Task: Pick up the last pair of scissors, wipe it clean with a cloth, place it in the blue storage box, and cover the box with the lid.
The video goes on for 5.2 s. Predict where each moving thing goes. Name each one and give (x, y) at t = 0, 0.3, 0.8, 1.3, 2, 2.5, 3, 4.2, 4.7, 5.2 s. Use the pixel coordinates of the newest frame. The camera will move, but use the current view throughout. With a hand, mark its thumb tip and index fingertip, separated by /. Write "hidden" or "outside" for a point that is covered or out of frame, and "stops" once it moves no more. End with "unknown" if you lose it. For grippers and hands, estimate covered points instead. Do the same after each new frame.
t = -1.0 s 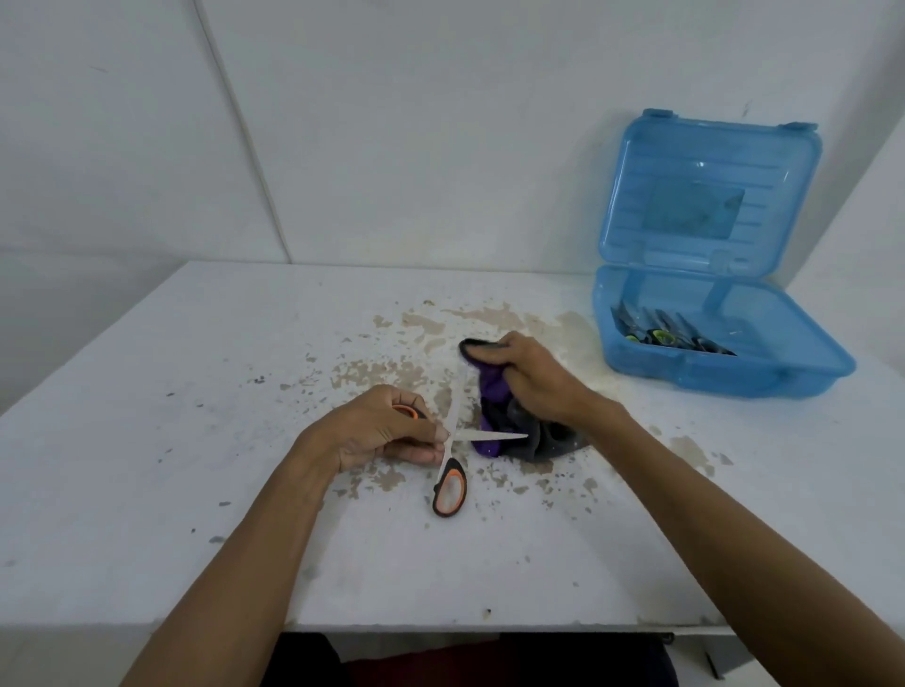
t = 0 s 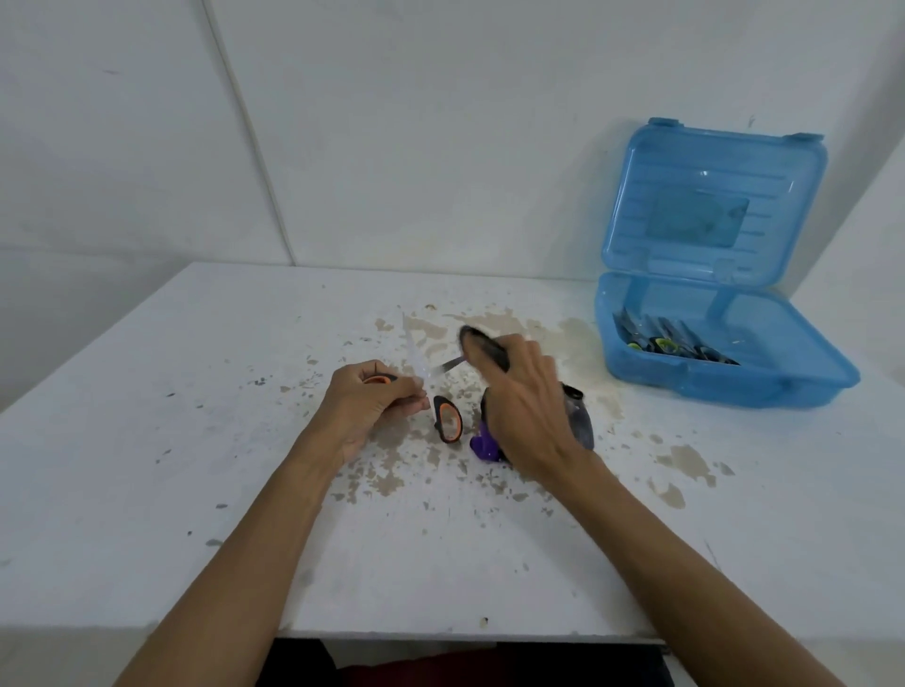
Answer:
orange and black handled scissors: (426, 385) (428, 383) (456, 340) (515, 331) (699, 342) (683, 347) (683, 347) (683, 347) hidden hidden
dark grey and purple cloth: (526, 411) (516, 421) (520, 426) (520, 426) (520, 426) (521, 429) (559, 410) stops
blue storage box hinged lid: (713, 205) (713, 205) (713, 205) (713, 205) (713, 205) (713, 205) (713, 205) (761, 292) (744, 310) (750, 313)
left hand: (423, 385)/(412, 387) (418, 384)/(412, 387) (438, 325)/(445, 342) (494, 309)/(497, 332) (635, 380)/(602, 358) (568, 413)/(574, 399) (649, 228)/(598, 215) (661, 287)/(648, 293) (652, 323)/(617, 312) (670, 355)/(651, 368)
right hand: (503, 382)/(475, 330) (527, 381)/(507, 330) (494, 328)/(492, 353) (520, 318)/(512, 328) (712, 341)/(726, 350) (717, 331)/(726, 348) (771, 250)/(791, 242) (884, 308)/(866, 332) (867, 336)/(857, 355) (853, 367)/(853, 390)

